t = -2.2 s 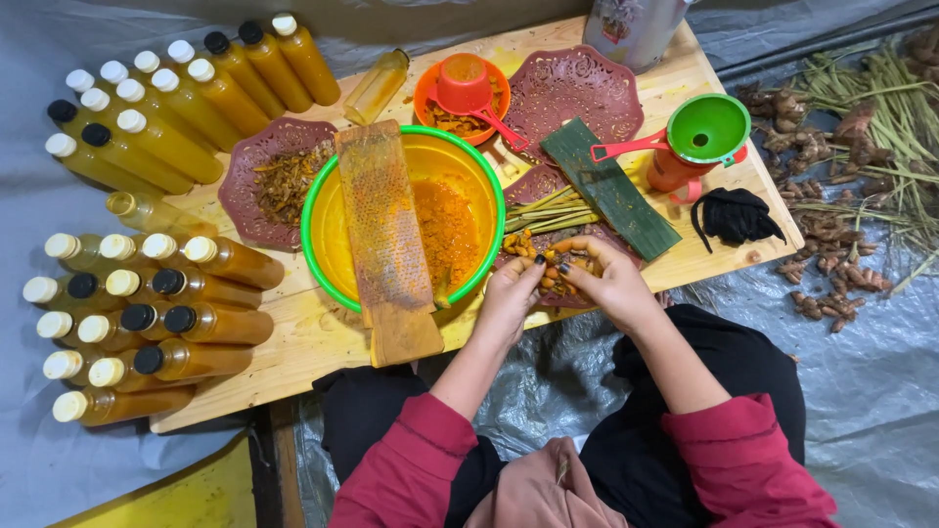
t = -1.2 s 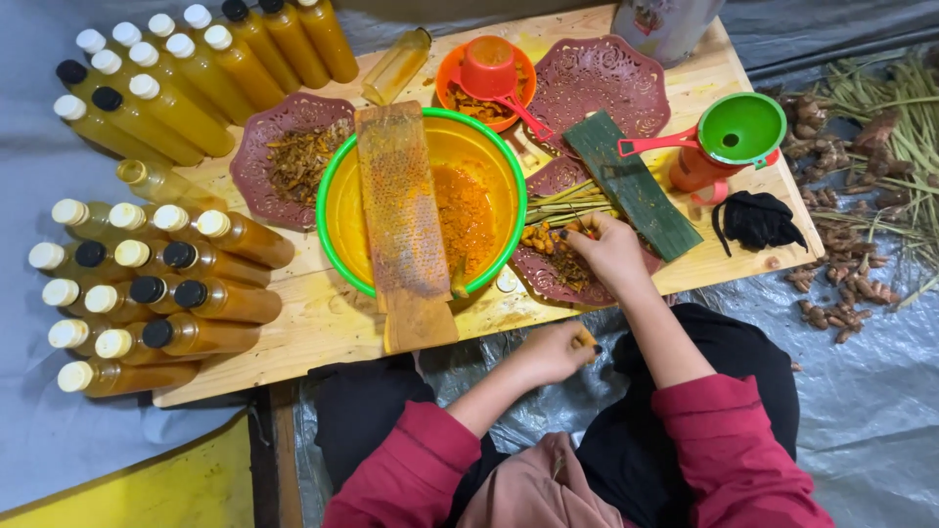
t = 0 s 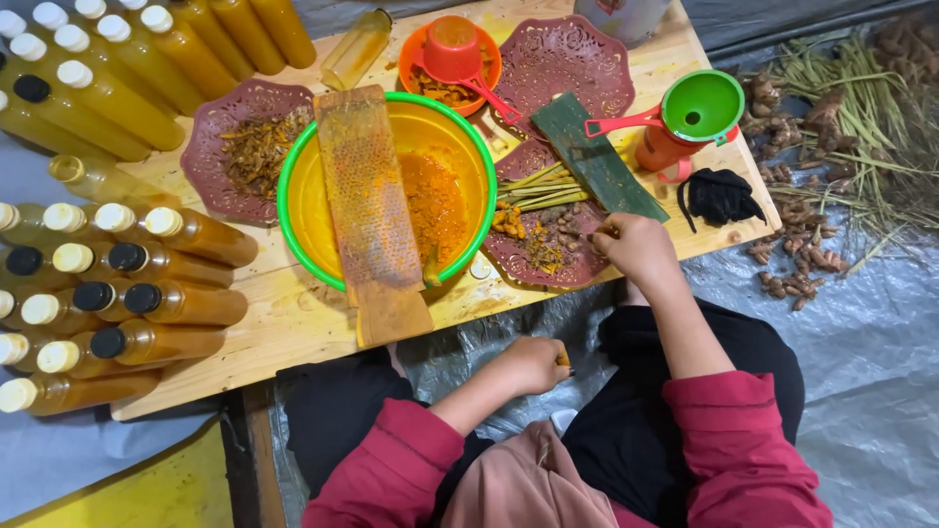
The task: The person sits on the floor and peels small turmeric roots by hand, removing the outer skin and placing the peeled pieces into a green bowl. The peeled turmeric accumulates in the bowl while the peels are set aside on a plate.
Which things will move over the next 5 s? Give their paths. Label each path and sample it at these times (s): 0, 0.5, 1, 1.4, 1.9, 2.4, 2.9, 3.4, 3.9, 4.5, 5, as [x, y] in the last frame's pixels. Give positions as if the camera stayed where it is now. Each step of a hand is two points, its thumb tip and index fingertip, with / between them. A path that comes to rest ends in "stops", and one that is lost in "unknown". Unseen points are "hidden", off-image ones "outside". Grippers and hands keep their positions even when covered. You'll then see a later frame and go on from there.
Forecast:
small paring knife: [603, 230] [590, 229] [575, 210] [612, 200] [586, 204] [607, 197] [593, 220] [571, 230] [560, 236] stops
small turmeric root: hidden hidden hidden hidden [583, 215] [577, 216] [560, 244] [552, 239] stops
left hand: [570, 373]/[560, 368] [563, 370]/[553, 365] [557, 370]/[545, 362] [553, 370]/[541, 362] [551, 370]/[538, 359] [559, 313]/[560, 306] [545, 249]/[552, 245] [543, 244]/[537, 240] stops
right hand: [599, 241]/[602, 238] [588, 244]/[591, 231] [567, 223]/[572, 211] [612, 208]/[606, 202] [591, 212]/[598, 206] [584, 210]/[582, 201] [568, 241]/[566, 230] [579, 230]/[569, 207] [559, 242]/[552, 214] [571, 235]/[562, 223] [570, 235]/[560, 225]

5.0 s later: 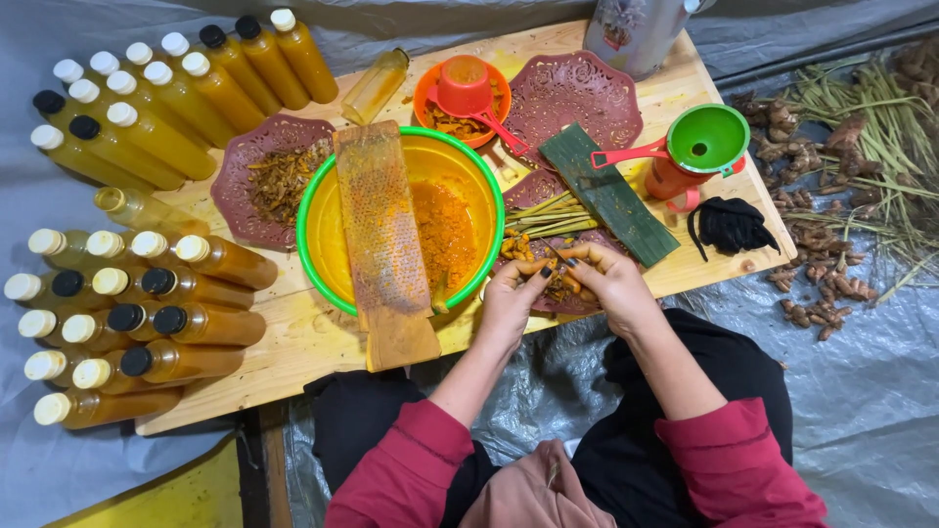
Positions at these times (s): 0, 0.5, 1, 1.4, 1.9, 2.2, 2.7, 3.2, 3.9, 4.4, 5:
small paring knife: [563, 260] [563, 261] [565, 265] [563, 265] [564, 267] [564, 266] [562, 266] [562, 267] [568, 263] [574, 257] [587, 245]
right hand: [576, 264]/[566, 253] [576, 263]/[568, 253] [567, 272]/[559, 246] [572, 269]/[563, 257] [573, 270]/[562, 256] [573, 269]/[563, 259] [573, 267]/[565, 254] [565, 271]/[560, 253] [578, 264]/[571, 257] [560, 281]/[562, 271] [563, 262]/[562, 244]

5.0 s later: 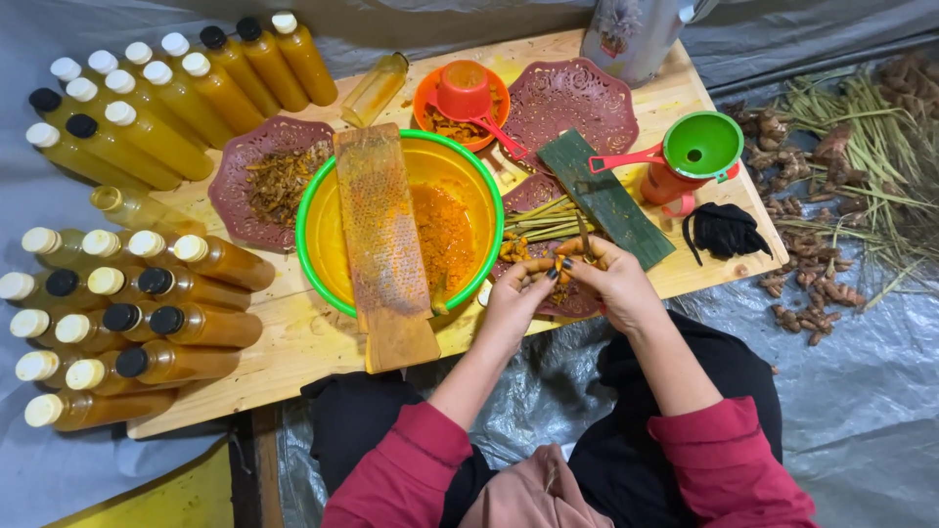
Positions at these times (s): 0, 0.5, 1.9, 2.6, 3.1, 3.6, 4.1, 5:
small paring knife: [585, 242] [581, 239] [561, 259] [562, 267] stops

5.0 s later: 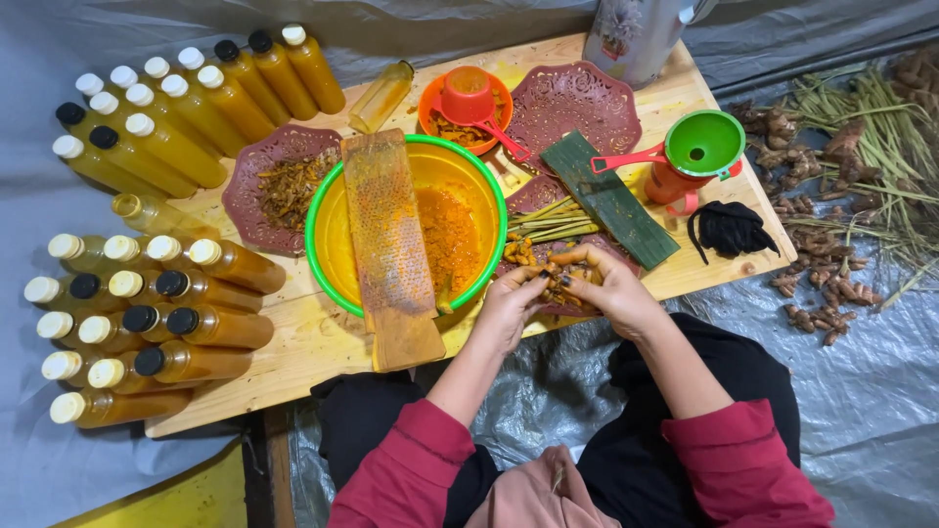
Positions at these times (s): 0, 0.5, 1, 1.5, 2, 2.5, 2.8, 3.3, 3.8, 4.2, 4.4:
small paring knife: [562, 273] [562, 271] [569, 262] [562, 268] [563, 267] [578, 259] [582, 252] [564, 270] stops
right hand: [565, 277]/[556, 253] [565, 275]/[558, 253] [580, 264]/[571, 254] [574, 270]/[564, 257] [572, 268]/[563, 257] [562, 269]/[565, 256] [567, 266]/[568, 258] [568, 283]/[559, 252] [576, 270]/[568, 259] stops

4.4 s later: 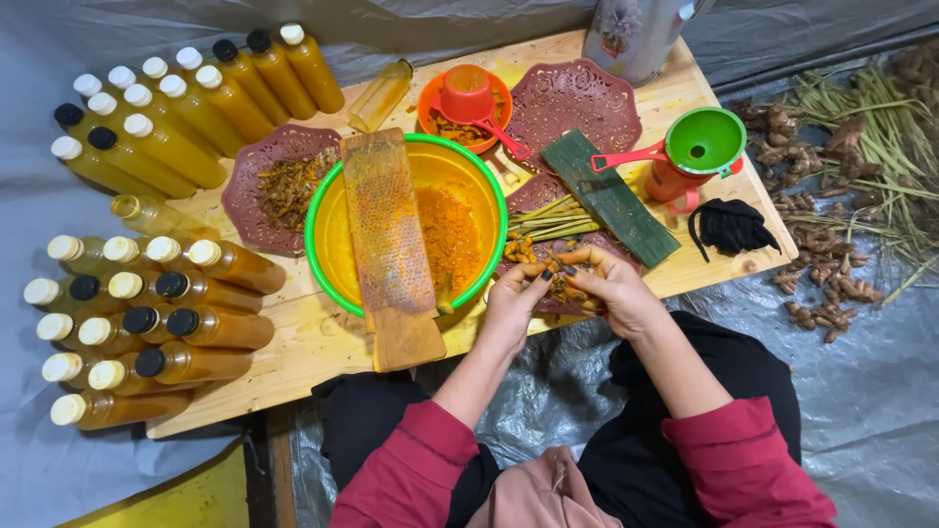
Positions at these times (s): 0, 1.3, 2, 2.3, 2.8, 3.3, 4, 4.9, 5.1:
small paring knife: [565, 267] [592, 268] [564, 272] [560, 239] [577, 217] [615, 239] [580, 256] stops
small turmeric root: [553, 268] [545, 304] [542, 289] [540, 242] hidden hidden hidden hidden hidden
left hand: [546, 278]/[543, 268] [545, 311]/[545, 299] [539, 297]/[535, 290] [537, 294]/[540, 291] [569, 314]/[559, 301] [592, 415]/[591, 364] [567, 422]/[565, 399] [559, 278]/[556, 260] [553, 273]/[551, 257]
right hand: [575, 271]/[567, 258] [587, 281]/[589, 277] [542, 284]/[544, 275] [533, 250]/[538, 240] [561, 225]/[560, 212] [615, 250]/[612, 240] [574, 269]/[586, 260] [570, 270]/[568, 265] [587, 254]/[577, 243]

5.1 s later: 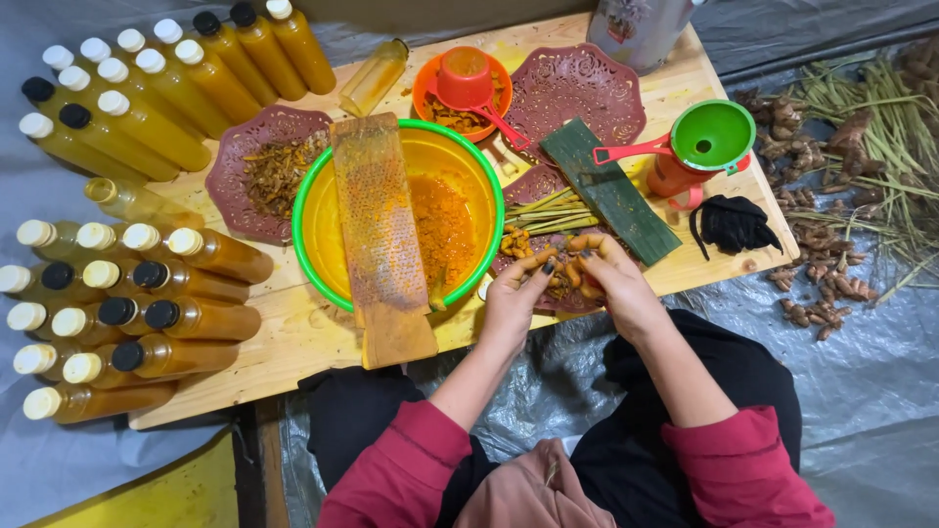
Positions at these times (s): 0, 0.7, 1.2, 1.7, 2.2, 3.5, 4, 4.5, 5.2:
small paring knife: [580, 254] [563, 267] [562, 261] [558, 263] [557, 265] [557, 268] [562, 265] stops
left hand: [549, 269]/[548, 252] [548, 267]/[542, 266] stops
right hand: [586, 251]/[575, 239] [566, 273]/[557, 248] [576, 265]/[565, 254] [570, 268]/[563, 255] [561, 269]/[555, 256] [565, 271]/[555, 254] [570, 269]/[557, 253] [565, 270]/[557, 253] [574, 264]/[563, 252]

